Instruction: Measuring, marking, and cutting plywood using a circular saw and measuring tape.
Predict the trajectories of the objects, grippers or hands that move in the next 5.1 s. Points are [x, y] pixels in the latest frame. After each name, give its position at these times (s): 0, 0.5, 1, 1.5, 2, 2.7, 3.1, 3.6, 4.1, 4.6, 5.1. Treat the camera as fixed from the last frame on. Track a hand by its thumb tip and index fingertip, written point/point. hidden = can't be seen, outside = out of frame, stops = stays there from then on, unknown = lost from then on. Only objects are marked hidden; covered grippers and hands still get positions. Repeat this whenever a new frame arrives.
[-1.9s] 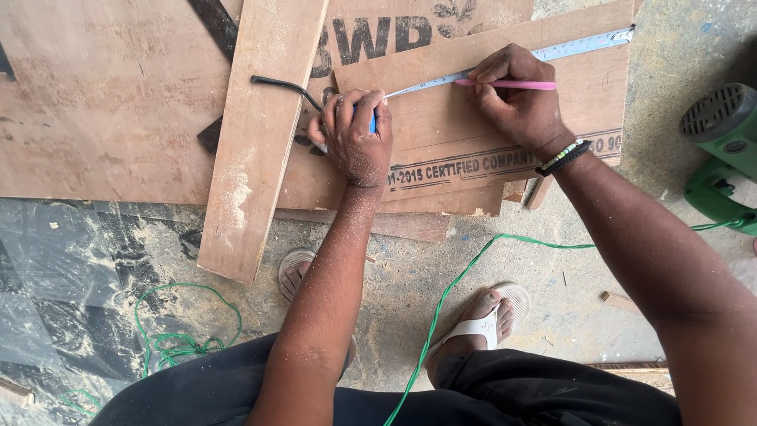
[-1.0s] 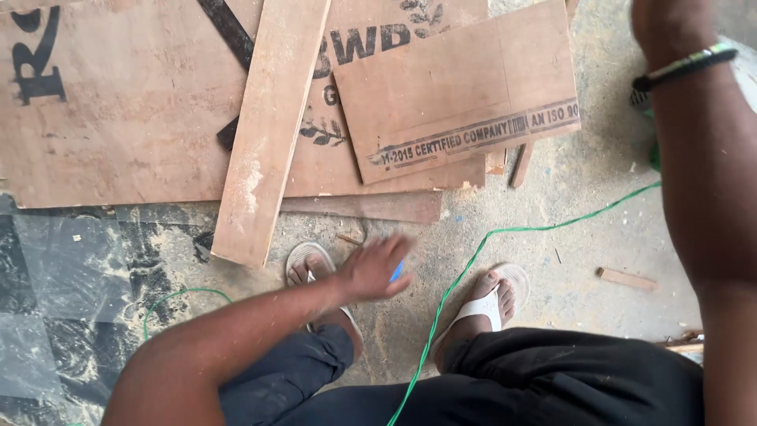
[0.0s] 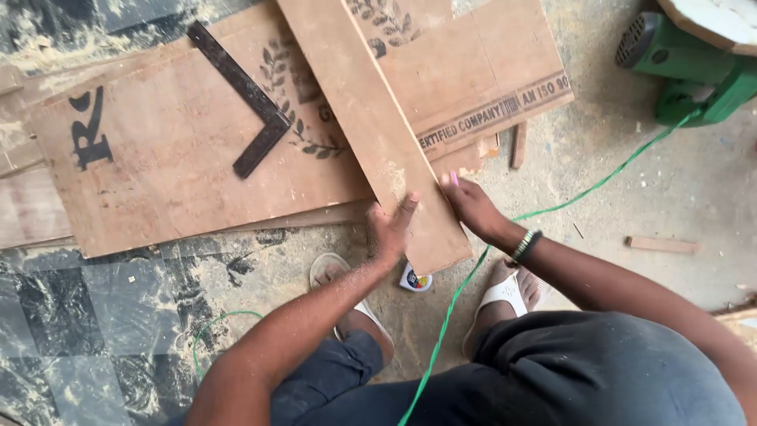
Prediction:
pink pencil: [454, 180] [447, 174] [442, 171] [449, 163] [447, 164] [446, 171] [446, 169] [448, 167] [480, 78] [397, 35] [434, 87]
long narrow plywood strip: [369, 112] [387, 99] [379, 99] [376, 85] [377, 84] [373, 91] [373, 93] [376, 86] [368, 88] [367, 90] [369, 96]
left hand: [418, 198]/[408, 207] [399, 183]/[374, 203] [345, 49]/[328, 70] [337, 48]/[327, 74] [336, 50]/[327, 76] [337, 54]/[329, 81] [336, 54]/[329, 79] [342, 51]/[316, 59] [376, 70]/[339, 55] stops
right hand: [441, 184]/[436, 197] [429, 167]/[436, 188] [426, 163]/[431, 178] [429, 151]/[431, 159] [426, 153]/[429, 161] [424, 161]/[427, 168] [425, 160]/[427, 167] [425, 160]/[427, 167] [470, 63]/[453, 84] [390, 37]/[382, 30] [422, 83]/[416, 84]

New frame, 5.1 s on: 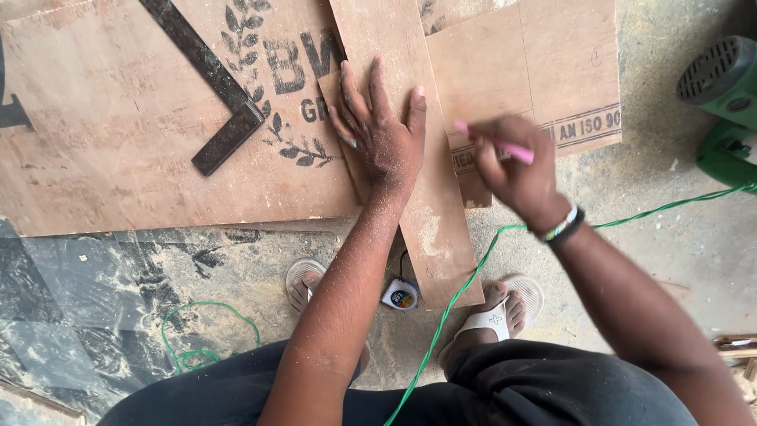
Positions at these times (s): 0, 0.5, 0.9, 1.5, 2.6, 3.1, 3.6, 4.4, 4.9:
pink pencil: [497, 142] [484, 160] [493, 198] [508, 205] [488, 86] [649, 187] [625, 212] [610, 115] [570, 103]
long narrow plywood strip: [407, 133] [409, 134] [410, 136] [408, 138] [406, 122] [393, 127] [224, 100] [242, 126] [242, 126]
small rectangular plywood panel: [479, 95] [479, 95] [479, 95] [479, 95] [479, 95] [479, 95] [479, 95] [527, 105] [531, 104]
left hand: [419, 89]/[373, 57] [421, 85]/[375, 53] [423, 86]/[377, 53] [422, 84]/[376, 51] [426, 74]/[377, 40] [440, 87]/[361, 39] [274, 111]/[203, 32] [432, 116]/[388, 70] [436, 119]/[393, 71]
right hand: [482, 131]/[473, 129] [476, 161]/[466, 142] [480, 192]/[475, 188] [484, 191]/[477, 187] [483, 77]/[472, 85] [657, 178]/[630, 163] [607, 206]/[606, 194] [602, 116]/[597, 87] [572, 104]/[560, 82]

